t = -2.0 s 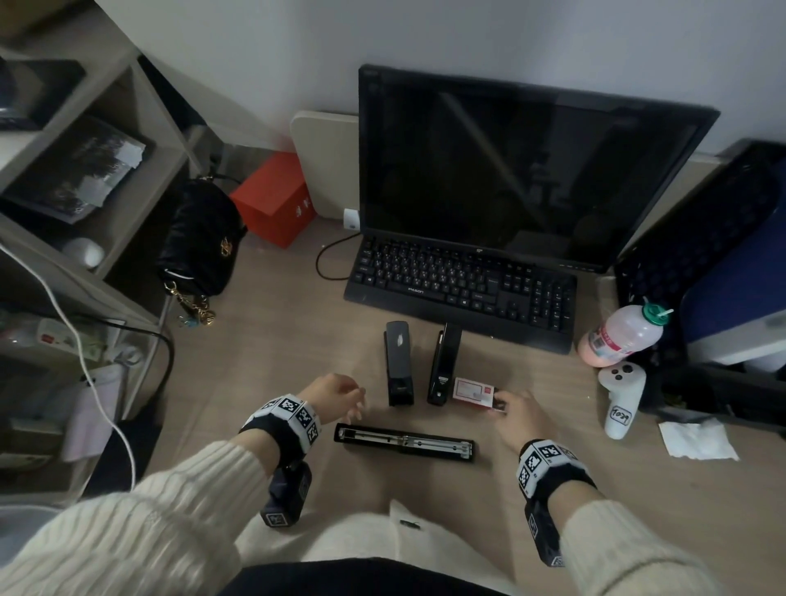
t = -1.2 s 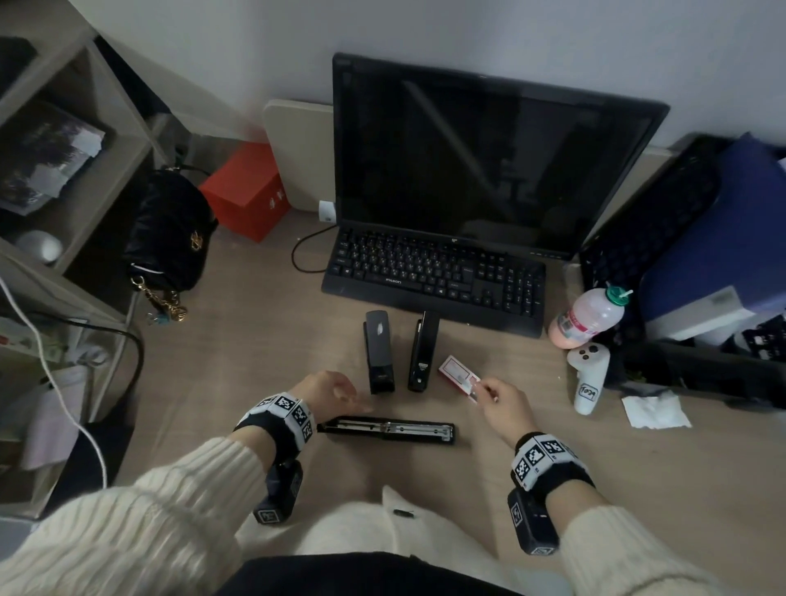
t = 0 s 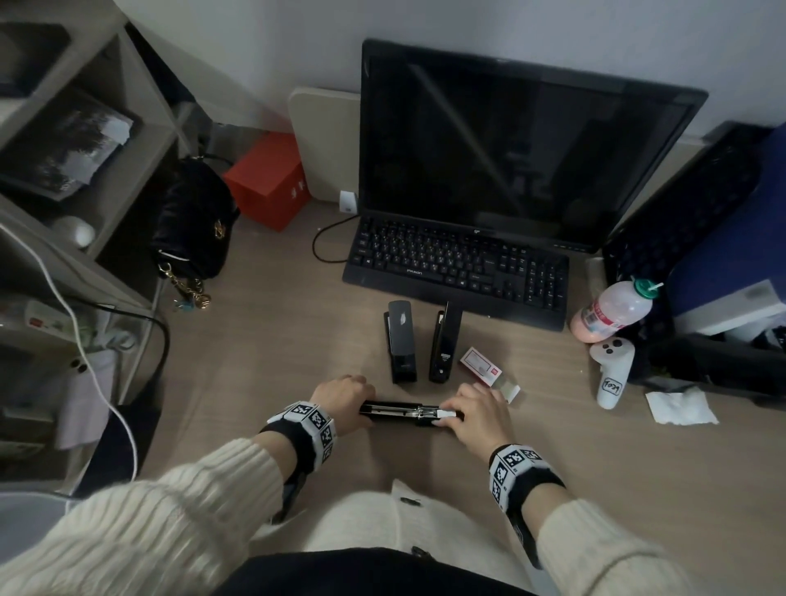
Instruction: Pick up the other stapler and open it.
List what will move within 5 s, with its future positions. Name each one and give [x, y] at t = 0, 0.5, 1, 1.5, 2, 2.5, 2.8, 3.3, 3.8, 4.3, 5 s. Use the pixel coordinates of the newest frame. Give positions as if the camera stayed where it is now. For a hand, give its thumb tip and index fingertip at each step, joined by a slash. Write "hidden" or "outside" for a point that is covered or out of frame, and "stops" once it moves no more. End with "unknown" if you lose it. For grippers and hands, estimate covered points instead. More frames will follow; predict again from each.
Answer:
red and white staple box: [483, 367] [483, 367] [483, 367] [483, 367] [481, 366] [490, 364] [494, 363] [496, 363] [483, 344] [422, 357] [424, 351]
left hand: [373, 418]/[369, 398] [373, 419]/[370, 397] [372, 419]/[370, 396] [373, 419]/[370, 395] [374, 413]/[371, 392] [372, 417]/[366, 398] [377, 415]/[367, 397] [400, 379]/[383, 382] [439, 345]/[421, 344] [432, 345]/[420, 347] [432, 338]/[415, 341]
right hand: [434, 422]/[442, 414] [435, 424]/[445, 415] [437, 417]/[450, 408] [438, 427]/[440, 421] [493, 381]/[505, 383] [491, 388]/[494, 395] [496, 384]/[495, 388] [504, 392]/[505, 391] [502, 384]/[504, 384] [445, 379]/[448, 379] [454, 347]/[448, 373]

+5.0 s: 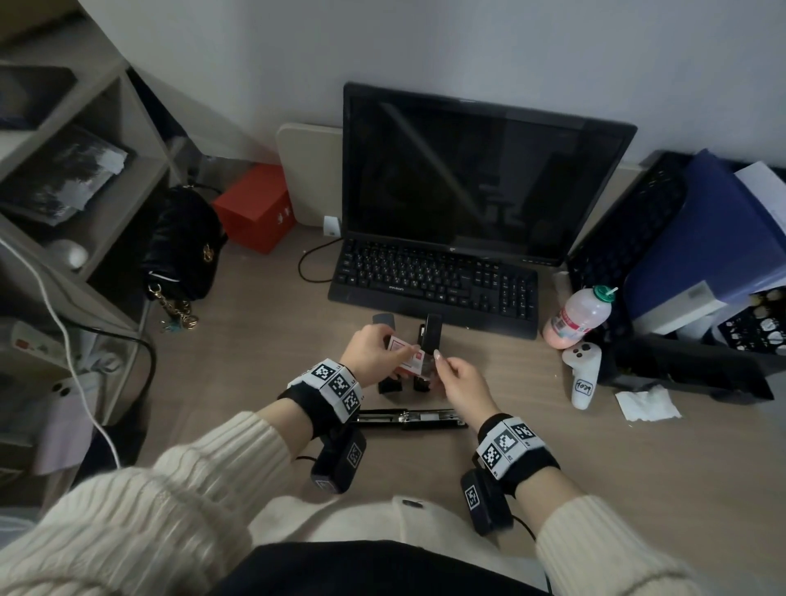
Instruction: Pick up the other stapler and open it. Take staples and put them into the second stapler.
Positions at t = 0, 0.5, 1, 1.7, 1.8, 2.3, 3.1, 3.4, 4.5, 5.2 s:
red and white staple box: [408, 358] [406, 356] [401, 354] [384, 361] [372, 366] [337, 393] [341, 378] stops
strip of silver staples: hidden hidden [432, 354] [453, 357] [457, 361] [452, 395] [438, 402] [437, 411] [456, 416] [449, 415]
left hand: [415, 344]/[399, 349] [416, 342]/[404, 346] [408, 339]/[399, 345] [390, 346]/[381, 353] [377, 352]/[366, 355] [341, 382]/[334, 387] [339, 377]/[327, 372] [345, 372]/[338, 361] [359, 426]/[359, 402] [360, 424]/[359, 400]
right hand: [435, 352]/[431, 379] [435, 353]/[430, 367] [439, 344]/[436, 357] [465, 339]/[456, 355] [468, 343]/[459, 359] [456, 380]/[457, 391] [441, 399]/[443, 398] [439, 411]/[442, 408] [461, 410]/[459, 411] [456, 407]/[455, 410]

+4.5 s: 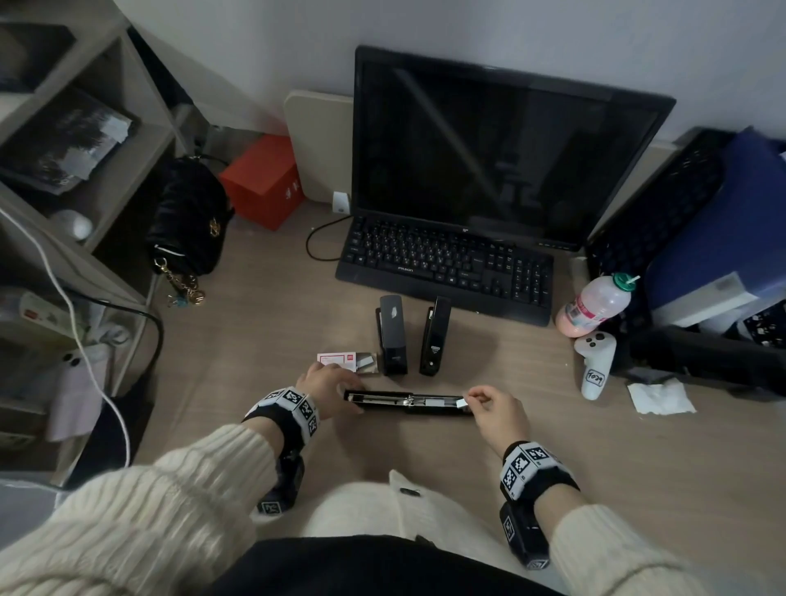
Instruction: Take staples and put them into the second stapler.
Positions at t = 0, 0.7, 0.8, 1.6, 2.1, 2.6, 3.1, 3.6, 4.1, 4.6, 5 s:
left hand: [363, 408]/[364, 383] [364, 406]/[364, 381] [364, 407]/[364, 381] [362, 411]/[367, 387] [354, 411]/[349, 386] [360, 409]/[352, 386] [360, 405]/[358, 385] [353, 408]/[353, 385] [353, 399]/[361, 377] [357, 390]/[362, 368] [369, 385]/[368, 376]
right hand: [467, 396]/[465, 397] [462, 393]/[461, 395] [461, 392]/[460, 395] [460, 392]/[462, 390] [462, 396]/[472, 403] [468, 390]/[468, 413] [443, 425]/[453, 404] [437, 433]/[451, 409] [443, 416]/[452, 397] [448, 412]/[447, 389] [448, 408]/[448, 389]

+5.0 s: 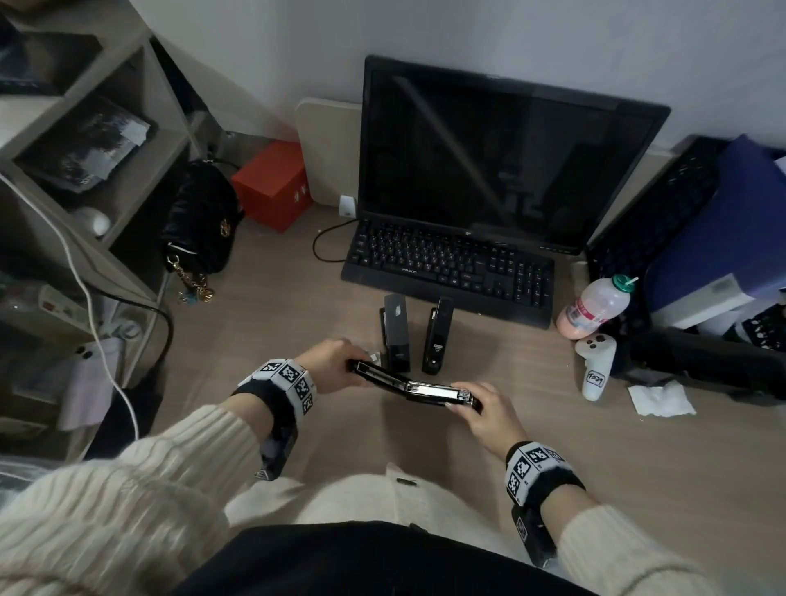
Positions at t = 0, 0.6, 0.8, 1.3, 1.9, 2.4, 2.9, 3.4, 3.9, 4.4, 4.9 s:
small black stapler: [411, 388] [409, 381] [411, 384] [427, 397] [474, 383] [470, 349] stops
large gray stapler: [395, 332] [395, 332] [395, 332] [395, 332] [395, 332] [397, 327] [398, 326] [397, 331] [387, 366] [401, 406] [395, 401]
left hand: [373, 380]/[371, 371] [422, 378]/[380, 369] [434, 370]/[388, 369] [443, 371]/[387, 373] [416, 337]/[377, 371] [399, 325]/[380, 320] [413, 325]/[381, 299] [407, 332]/[383, 311] [390, 368]/[373, 340] [395, 414]/[391, 368] [402, 404]/[392, 371]
right hand: [450, 405]/[450, 387] [429, 394]/[432, 352] [405, 397]/[425, 343] [425, 384]/[434, 354] [465, 369]/[481, 349] [462, 338]/[473, 331] [462, 334]/[473, 320] [489, 335]/[493, 321] [482, 351]/[479, 335] [430, 373]/[437, 399] [422, 375]/[425, 391]

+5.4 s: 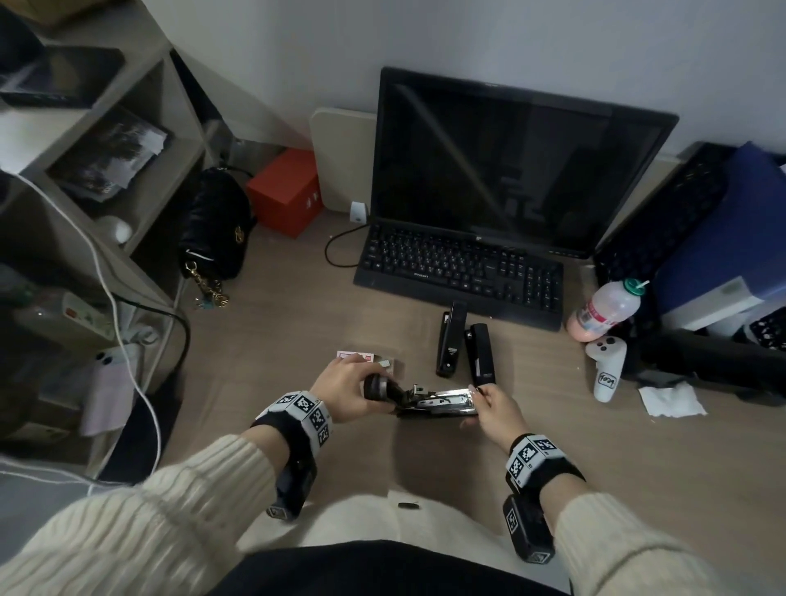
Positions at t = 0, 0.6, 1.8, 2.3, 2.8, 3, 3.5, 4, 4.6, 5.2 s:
red and white staple box: [356, 359] [356, 359] [356, 359] [356, 359] [367, 360] [366, 362] [369, 363] [378, 331] [436, 350] [437, 357]
left hand: [395, 406]/[393, 381] [364, 408]/[366, 383] [371, 401]/[371, 378] [379, 351]/[372, 353] [374, 372]/[377, 342] [367, 370]/[374, 347] [363, 376]/[367, 352] [378, 347]/[375, 326] [436, 367]/[439, 341] [446, 371]/[440, 349]
right hand: [468, 388]/[467, 399] [474, 389]/[471, 398] [480, 403]/[479, 401] [488, 406]/[479, 402] [483, 386]/[475, 382] [483, 386]/[475, 382] [486, 388]/[479, 383] [499, 389]/[489, 384] [462, 322]/[449, 347] [462, 333]/[466, 360]

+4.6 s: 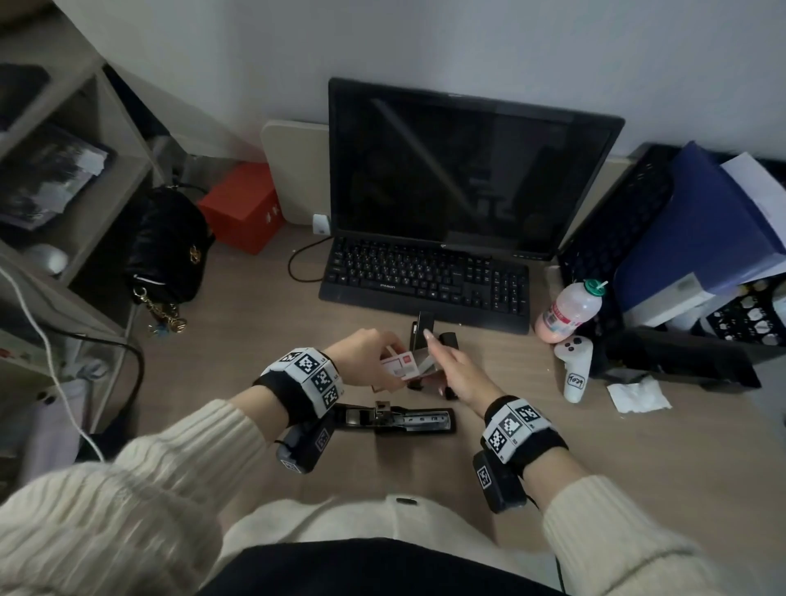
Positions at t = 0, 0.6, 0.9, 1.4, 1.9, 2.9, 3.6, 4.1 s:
red and white staple box: [400, 366] [401, 373] [397, 376] [397, 368] [396, 368] [392, 373] [370, 372] [363, 376]
strip of silver staples: hidden hidden hidden [423, 357] [422, 354] [428, 366] [427, 411] [420, 416]
left hand: [402, 383]/[404, 355] [411, 387]/[405, 364] [421, 356]/[405, 380] [412, 349]/[399, 369] [412, 346]/[396, 368] [408, 352]/[392, 375] [369, 358]/[364, 376] [361, 361]/[358, 378]
right hand: [425, 335]/[416, 360] [426, 346]/[432, 373] [430, 340]/[423, 362] [436, 341]/[445, 336] [439, 348]/[437, 348] [430, 346]/[430, 368] [429, 402]/[433, 408] [424, 409]/[427, 412]

